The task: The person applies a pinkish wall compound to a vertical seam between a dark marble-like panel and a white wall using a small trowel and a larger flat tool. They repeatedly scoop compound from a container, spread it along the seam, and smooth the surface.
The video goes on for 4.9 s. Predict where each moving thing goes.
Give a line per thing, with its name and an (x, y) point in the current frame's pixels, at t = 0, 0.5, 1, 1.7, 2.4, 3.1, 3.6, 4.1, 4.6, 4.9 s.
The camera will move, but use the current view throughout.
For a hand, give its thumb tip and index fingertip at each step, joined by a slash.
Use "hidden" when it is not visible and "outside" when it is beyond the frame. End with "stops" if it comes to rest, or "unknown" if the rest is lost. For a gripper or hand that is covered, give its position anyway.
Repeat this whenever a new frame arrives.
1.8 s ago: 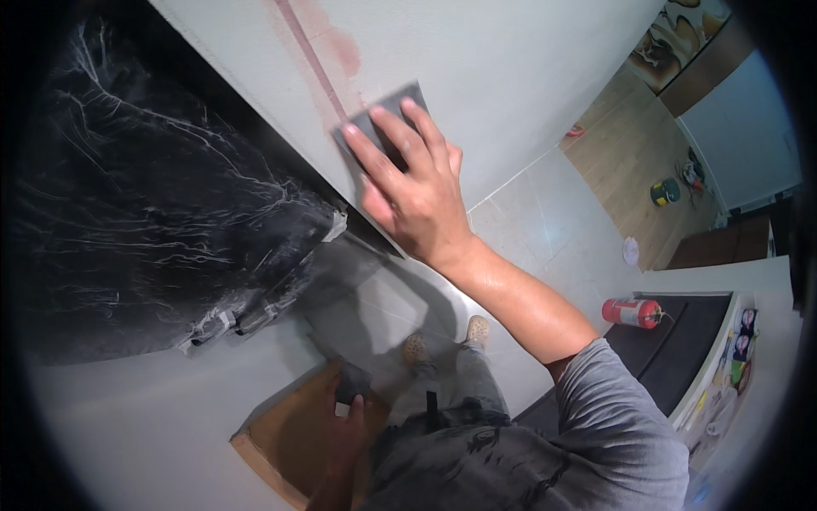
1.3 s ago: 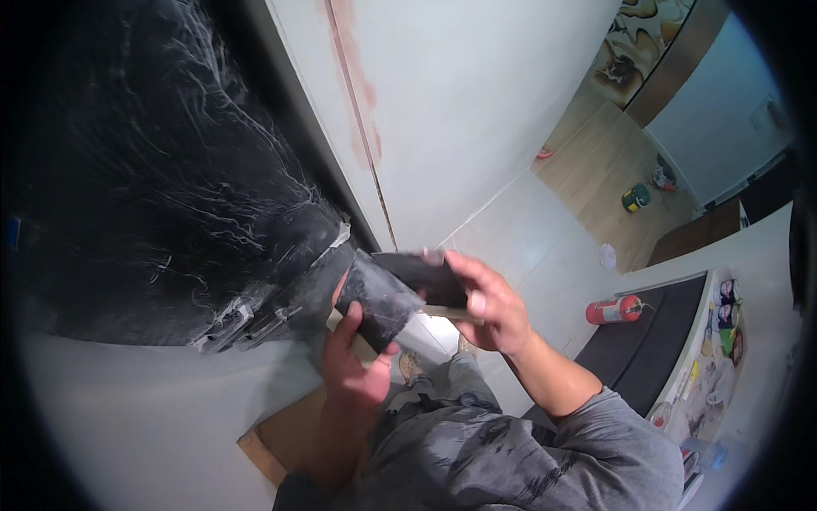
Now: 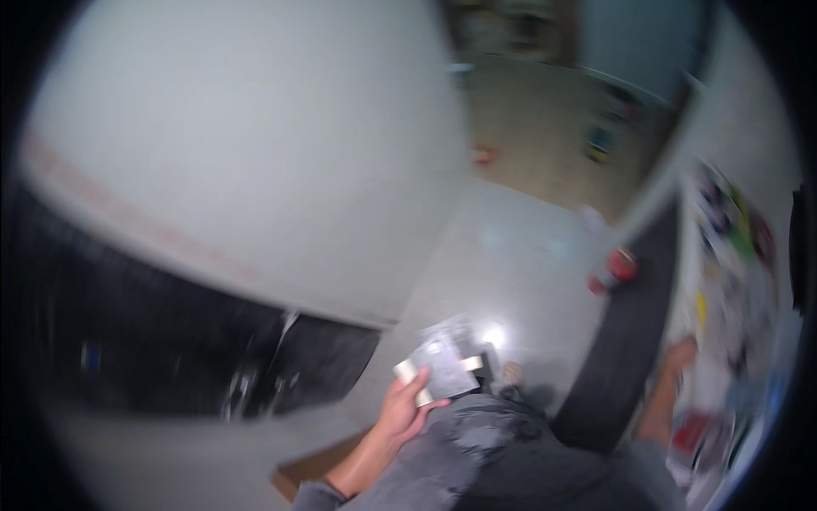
wide metal scraper with cream grip: (454, 340) (327, 363) (285, 382) (286, 382) (290, 381) (291, 378) (289, 346) (254, 314) (252, 325) (253, 326)
wide metal scraper with cream grip: (437, 370) (324, 392) (283, 408) (283, 404) (287, 405) (287, 403) (281, 368) (256, 348) (254, 358) (257, 359)
narrow white applicator tool: (560, 335) (297, 281) (182, 256) (179, 256) (213, 269) (244, 278) (246, 295) (204, 336) (196, 353) (195, 353)
left hand: (421, 369)/(434, 362) (310, 396)/(322, 387) (270, 410)/(280, 404) (268, 406)/(280, 401) (272, 406)/(284, 402) (271, 402)/(283, 399) (268, 369)/(277, 364) (241, 341)/(258, 336) (238, 351)/(254, 345) (242, 353)/(257, 346)
right hand: (674, 342)/(685, 337) (328, 281)/(327, 269) (204, 249)/(198, 237) (207, 253)/(197, 241) (243, 271)/(236, 261) (274, 285)/(267, 275) (285, 299)/(280, 289) (269, 318)/(269, 318) (272, 333)/(258, 332) (268, 333)/(259, 331)

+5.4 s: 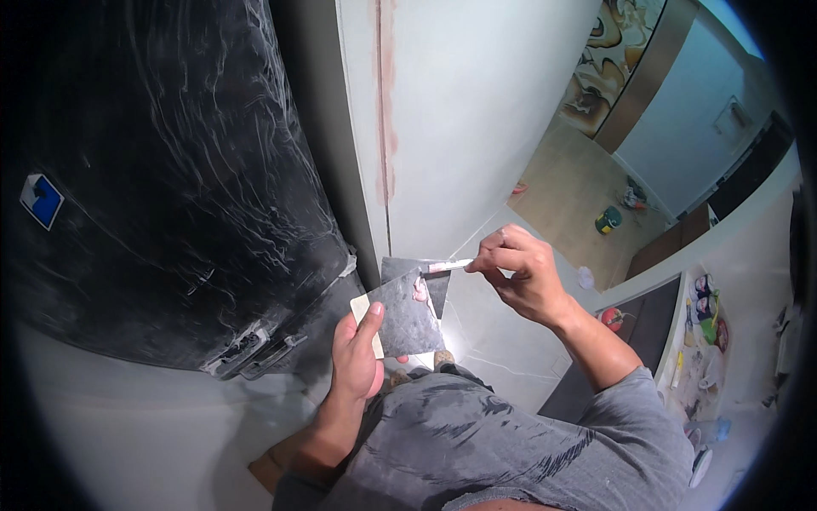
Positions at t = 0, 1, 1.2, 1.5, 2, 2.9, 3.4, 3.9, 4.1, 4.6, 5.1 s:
wide metal scraper with cream grip: (421, 271) (356, 350) (360, 349) (362, 351) (361, 356) (458, 287) (565, 309) (594, 349) (589, 351) (571, 346) (501, 267)
wide metal scraper with cream grip: (400, 317) (341, 382) (342, 381) (343, 379) (341, 386) (427, 330) (543, 349) (582, 376) (577, 379) (559, 388) (476, 388)
narrow white applicator tool: (453, 264) (383, 103) (383, 113) (385, 156) (388, 208) (482, 296) (584, 315) (669, 339) (663, 365) hidden hidden
left hand: (375, 303)/(397, 298) (317, 373)/(330, 365) (319, 371)/(333, 364) (320, 370)/(334, 363) (318, 372)/(334, 367) (413, 312)/(427, 307) (536, 333)/(542, 328) (587, 361)/(577, 356) (582, 366)/(571, 361) (555, 376)/(551, 369) (464, 383)/(465, 354)
right hand: (482, 269)/(468, 267) (389, 129)/(389, 106) (388, 140)/(386, 119) (391, 179)/(389, 160) (394, 226)/(391, 214) (506, 295)/(487, 289) (599, 323)/(594, 313) (665, 345)/(668, 341) (661, 371)/(665, 366) (623, 340)/(615, 334) (506, 276)/(495, 259)

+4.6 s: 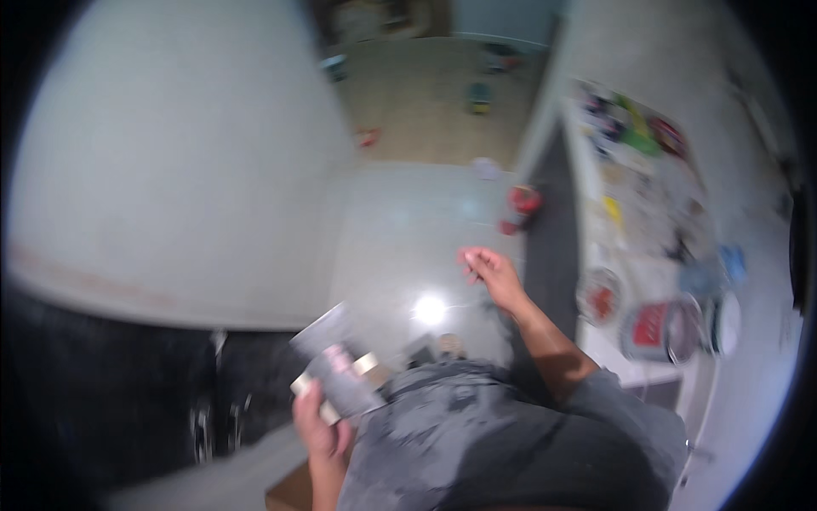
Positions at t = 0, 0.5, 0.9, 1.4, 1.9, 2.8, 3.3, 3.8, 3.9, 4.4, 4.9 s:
wide metal scraper with cream grip: (334, 335) (242, 301) (105, 244) (137, 286) (176, 293) (192, 314) (172, 364) (206, 398) (204, 393) (187, 309) (185, 313)
wide metal scraper with cream grip: (338, 386) (269, 410) (236, 429) (230, 421) (195, 370) (177, 348) (177, 377) (190, 390) (195, 381) (202, 397) (202, 398)
left hand: (309, 383)/(321, 369) (250, 413)/(258, 385) (217, 435)/(224, 411) (218, 429)/(217, 411) (188, 380)/(186, 370) (182, 357)/(168, 347) (167, 383)/(173, 365) (192, 398)/(181, 388) (199, 397)/(191, 387) (203, 406)/(198, 391) (202, 408)/(197, 394)
right hand: (465, 259)/(457, 253) (243, 309)/(242, 294) (105, 236)/(99, 225) (135, 275)/(133, 275) (182, 292)/(179, 284) (191, 312)/(182, 298) (187, 369)/(165, 352) (206, 393)/(202, 374) (206, 390)/(200, 370) (200, 324)/(189, 303) (195, 331)/(183, 306)

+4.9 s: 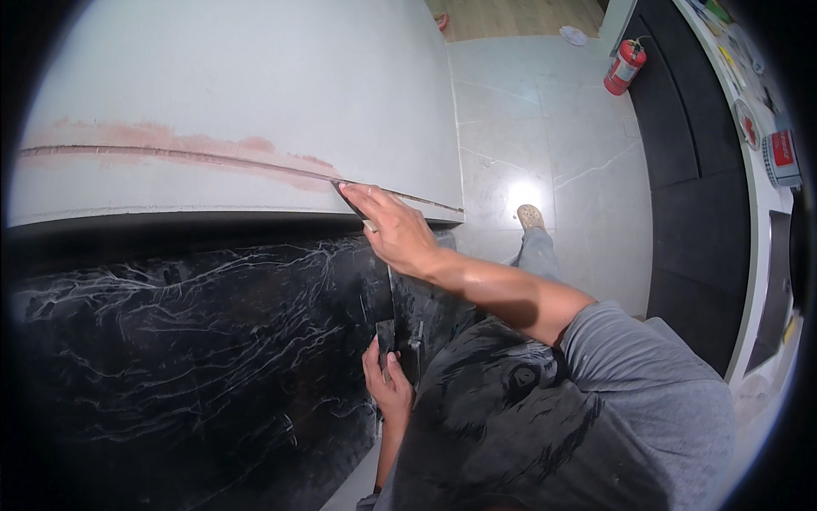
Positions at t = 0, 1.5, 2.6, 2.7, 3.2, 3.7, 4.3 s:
wide metal scraper with cream grip: (347, 198) (379, 187) (449, 285) (452, 277) (439, 312) (368, 193) hidden
wide metal scraper with cream grip: (386, 340) (385, 331) (372, 310) (355, 314) (393, 313) (392, 331) (391, 326)
left hand: (389, 355)/(376, 337) (389, 342)/(370, 321) (362, 325)/(342, 295) (359, 330)/(326, 304) (391, 335)/(392, 301) (392, 348)/(387, 318) (391, 345)/(387, 314)
right hand: (370, 223)/(344, 185) (387, 189)/(380, 183) (435, 285)/(413, 269) (453, 261)/(437, 252) (448, 300)/(420, 283) (389, 215)/(372, 185) (398, 229)/(385, 207)

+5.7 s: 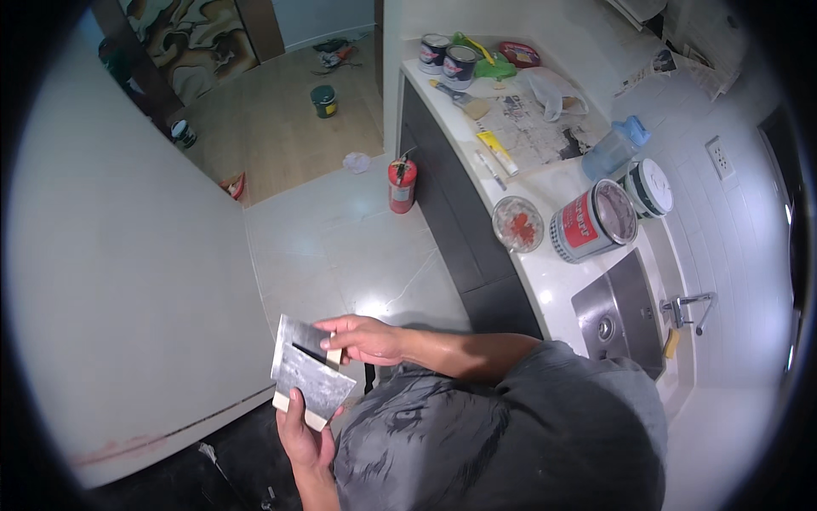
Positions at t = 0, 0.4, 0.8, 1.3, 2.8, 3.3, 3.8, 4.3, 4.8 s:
wide metal scraper with cream grip: (306, 342) (326, 359) (331, 391) (337, 459) (338, 479) (337, 480) (291, 487) outside outside
wide metal scraper with cream grip: (313, 386) (326, 396) (330, 425) (353, 483) (350, 499) (349, 501) (293, 504) (249, 501) (253, 504)
narrow white applicator tool: (490, 170) (483, 159) (381, 196) (168, 451) (159, 455) (170, 448) (173, 476) outside outside
left hand: (290, 388)/(297, 372) (303, 397)/(308, 388) (315, 431)/(319, 423) (343, 491)/(345, 481) (343, 507)/(345, 498) (341, 508)/(343, 499) outside/(284, 506) (236, 505)/(247, 499) (241, 510)/(249, 499)
right hand: (327, 333)/(306, 329) (484, 169)/(489, 163) (394, 197)/(385, 197) (200, 425)/(194, 419) (183, 431)/(175, 426) (196, 426)/(188, 421) (203, 443)/(200, 444) (231, 475)/(230, 479) (241, 469)/(232, 476)

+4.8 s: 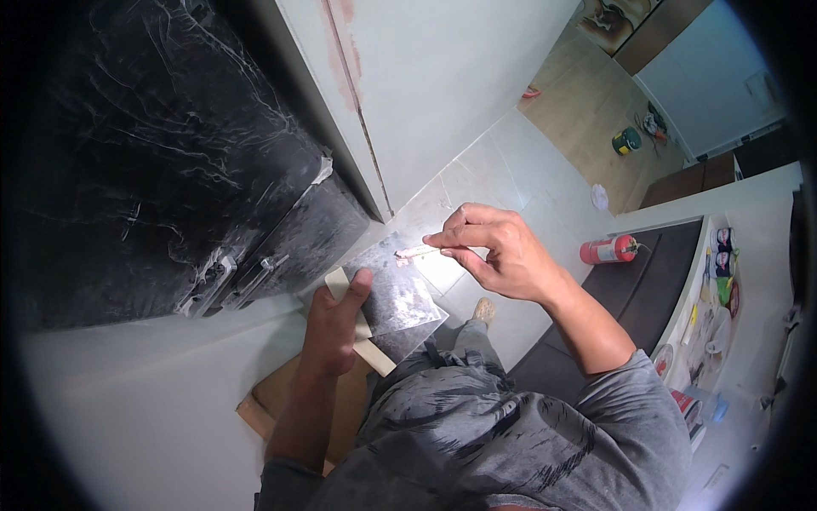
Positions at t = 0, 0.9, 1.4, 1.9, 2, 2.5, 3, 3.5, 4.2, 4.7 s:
wide metal scraper with cream grip: (396, 349) (385, 346) (385, 368) (388, 358) (387, 360) (388, 344) (390, 350) (419, 377) (542, 300) (574, 252)
wide metal scraper with cream grip: (387, 287) (381, 292) (366, 329) (368, 320) (368, 322) (367, 298) (399, 290) (437, 325) (529, 279) (561, 289)
narrow white applicator tool: (425, 250) (432, 204) (365, 104) (362, 111) (364, 119) (390, 171) (440, 244) (479, 268) (682, 315) hidden
left hand: (362, 275)/(380, 275) (354, 280)/(366, 269) (347, 319)/(351, 314) (348, 309)/(353, 306) (349, 311)/(353, 308) (347, 284)/(348, 280) (375, 269)/(386, 270) (420, 299)/(427, 302) (517, 283)/(520, 277) (550, 303)/(551, 296)
right hand: (455, 253)/(432, 242) (459, 214)/(446, 202) (375, 117)/(371, 99) (374, 123)/(366, 104) (378, 130)/(369, 111) (405, 179)/(394, 172) (457, 246)/(439, 239) (511, 274)/(500, 269) (680, 324)/(681, 323) (606, 274)/(574, 271)

